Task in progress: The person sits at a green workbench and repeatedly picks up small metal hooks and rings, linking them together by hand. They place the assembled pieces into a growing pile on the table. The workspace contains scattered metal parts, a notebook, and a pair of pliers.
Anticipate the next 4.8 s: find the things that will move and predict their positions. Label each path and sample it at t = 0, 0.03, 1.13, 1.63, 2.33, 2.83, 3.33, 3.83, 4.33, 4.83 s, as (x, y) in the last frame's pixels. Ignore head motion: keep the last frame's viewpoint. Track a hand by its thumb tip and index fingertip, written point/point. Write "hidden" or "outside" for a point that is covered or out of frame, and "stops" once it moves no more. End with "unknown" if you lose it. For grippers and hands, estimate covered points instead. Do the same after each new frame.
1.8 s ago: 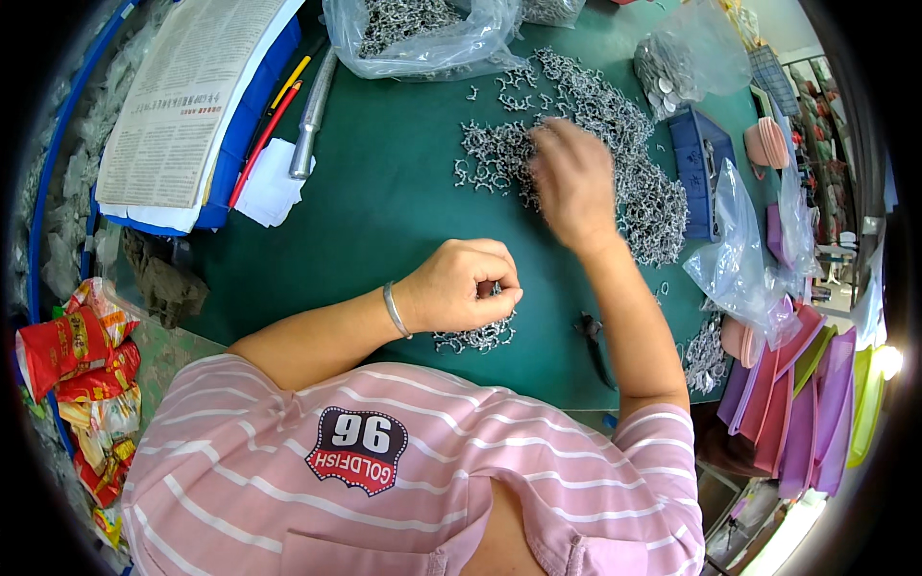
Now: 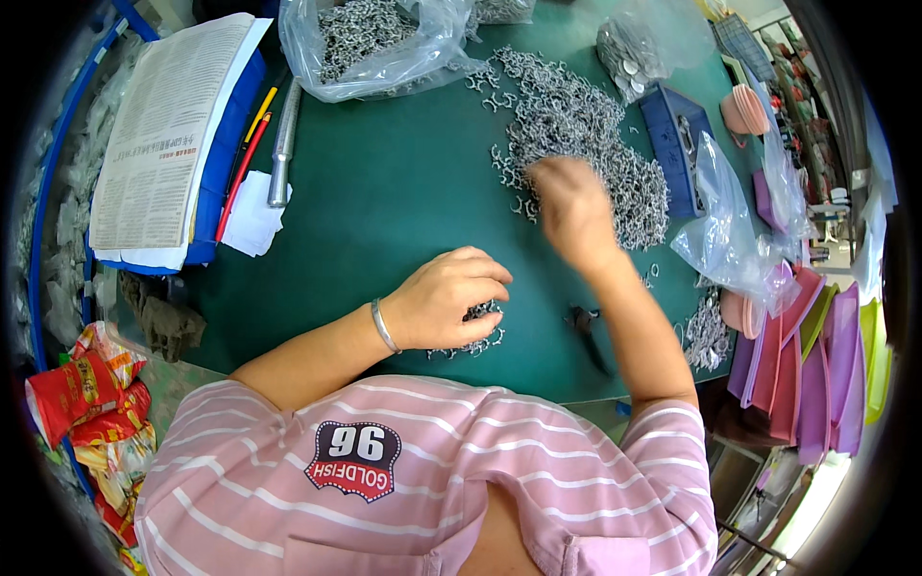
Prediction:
large heap of metal hooks: (576, 141) (576, 160) stops
small curved metal hook: hidden hidden (529, 257) (511, 266) (501, 284) hidden hidden hidden hidden hidden
left hand: (495, 312)/(499, 302) (494, 315)/(498, 304) (489, 295)/(496, 283) (483, 279)/(487, 265) (486, 283)/(491, 270) (467, 286)/(486, 289) (459, 277)/(473, 283) (461, 278)/(474, 284) stops
right hand: (550, 190)/(537, 170) (542, 204)/(527, 183) (512, 293)/(518, 280) (514, 272)/(519, 256) (511, 291)/(512, 278) (509, 305)/(507, 294) (552, 277)/(559, 270) (682, 244)/(680, 240) (594, 197)/(584, 182) (548, 253)/(555, 234)

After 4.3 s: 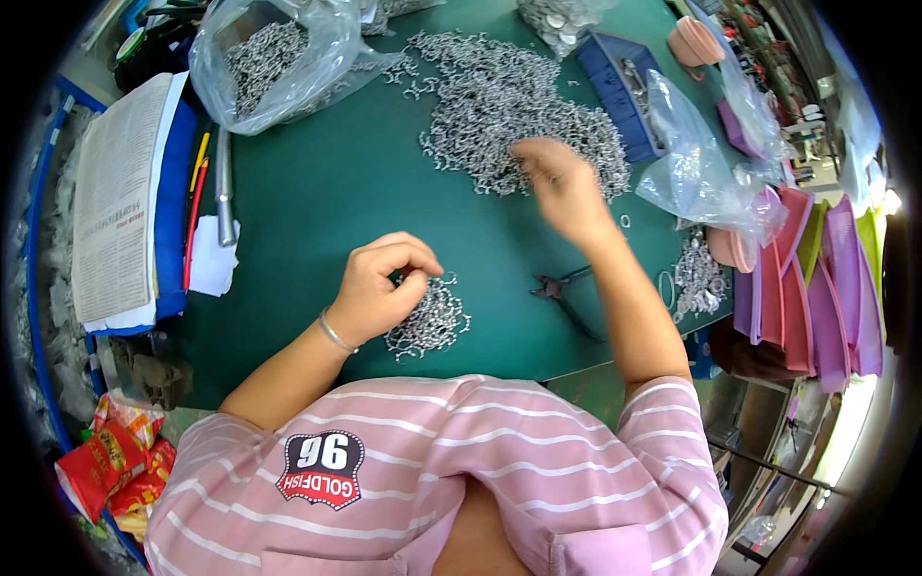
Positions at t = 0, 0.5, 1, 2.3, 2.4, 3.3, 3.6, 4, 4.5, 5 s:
small tangle of metal hooks: hidden (484, 220) (467, 236) (467, 236) (467, 236) hidden hidden hidden hidden hidden
small curved metal hook: hidden hidden hidden hidden hidden (453, 279) (451, 267) (446, 257) hidden hidden
left hand: (416, 271)/(430, 272) (417, 270)/(433, 271) (413, 264)/(427, 263) (455, 311)/(460, 291) (441, 296)/(446, 290) (445, 286)/(449, 265) (442, 268)/(441, 257) (435, 253)/(439, 244) (430, 251)/(428, 235) (420, 241)/(422, 228)
right hand: (540, 161)/(526, 148) (505, 228)/(507, 207) (494, 268)/(492, 256) (473, 299)/(466, 295) (483, 288)/(475, 280) (463, 277)/(462, 269) (459, 280)/(455, 258) (466, 257)/(466, 241) (452, 263)/(447, 244) (473, 242)/(469, 233)

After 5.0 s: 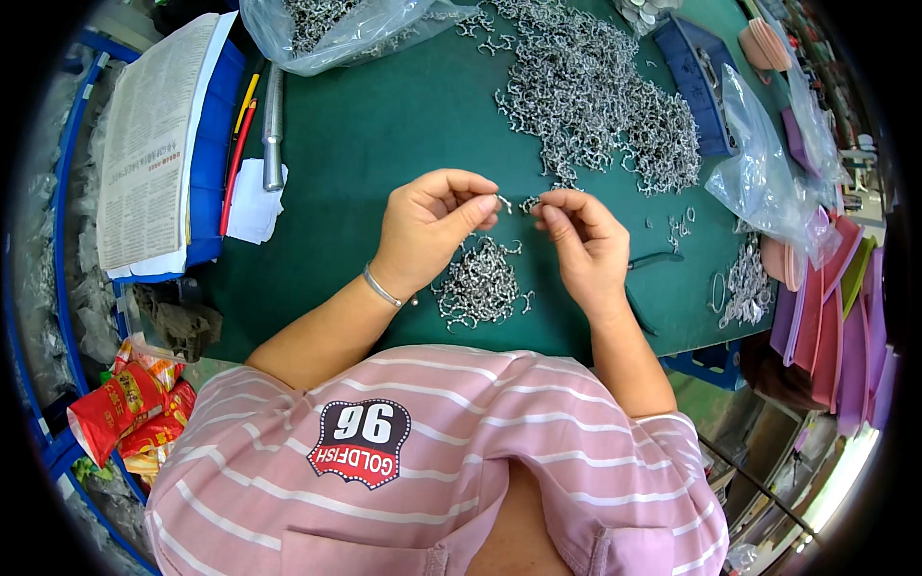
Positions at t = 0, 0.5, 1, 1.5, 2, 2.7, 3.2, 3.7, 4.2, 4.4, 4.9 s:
small curved metal hook: hidden (528, 214) (522, 226) (513, 247) hidden hidden hidden hidden hidden hidden hidden
small curved metal hook: hidden hidden hidden hidden (536, 202) (534, 209) (527, 237) hidden hidden hidden hidden
small curved metal hook: hidden hidden hidden hidden hidden hidden hidden (556, 212) (519, 238) (518, 247) (512, 225)
left hand: (490, 203)/(492, 190) (501, 230)/(498, 226) (508, 237)/(512, 218) (491, 238)/(502, 239) (511, 238)/(514, 217) (502, 245)/(507, 235) (512, 236)/(518, 225) (489, 244)/(511, 246) (509, 247)/(512, 233) (510, 249)/(513, 234) (497, 226)/(502, 218)
right hand: (543, 212)/(540, 202) (539, 207)/(536, 193) (536, 226)/(526, 216) (550, 221)/(554, 212) (536, 238)/(533, 232) (544, 215)/(545, 206) (558, 231)/(562, 220) (567, 213)/(563, 204) (528, 243)/(527, 232) (525, 251)/(522, 233) (563, 223)/(571, 217)

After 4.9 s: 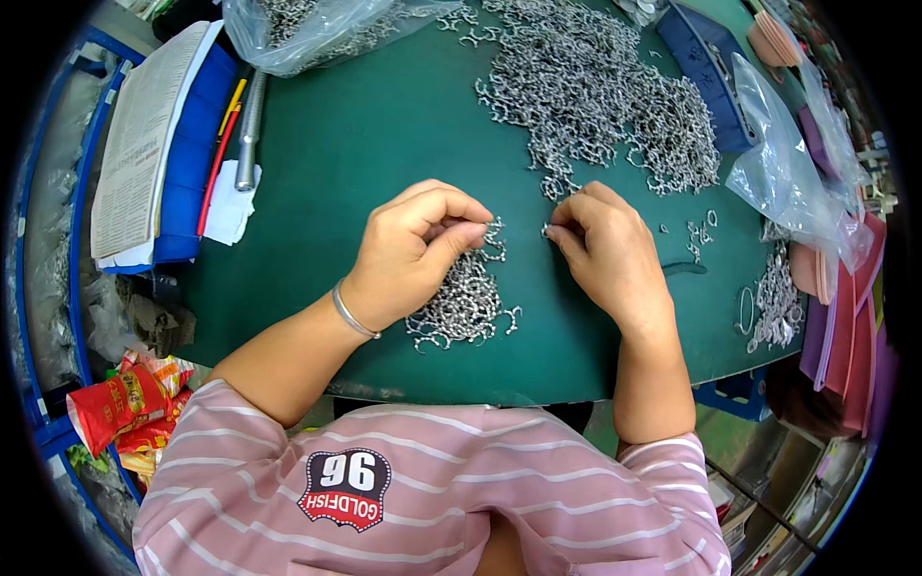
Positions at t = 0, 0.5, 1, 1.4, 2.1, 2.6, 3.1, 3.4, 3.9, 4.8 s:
small curved metal hook: (546, 230) (528, 217) (516, 224) hidden hidden hidden hidden hidden hidden hidden
small curved metal hook: hidden hidden hidden hidden hidden (581, 172) (504, 228) (506, 240) (505, 238) hidden
left hand: (475, 229)/(481, 220) (476, 233)/(486, 222) (466, 233)/(478, 220) (490, 260)/(502, 247) (478, 249)/(482, 233) (480, 239)/(487, 228) (486, 243)/(494, 210) (486, 250)/(495, 229) (486, 255)/(490, 241) (484, 252)/(486, 230)
right hand: (559, 229)/(569, 221) (544, 229)/(548, 203) (541, 240)/(529, 215) (595, 192)/(594, 179) (552, 211)/(553, 189) (586, 178)/(584, 164) (518, 227)/(510, 219) (520, 222)/(512, 231) (517, 217)/(507, 233) (511, 248)/(517, 232)

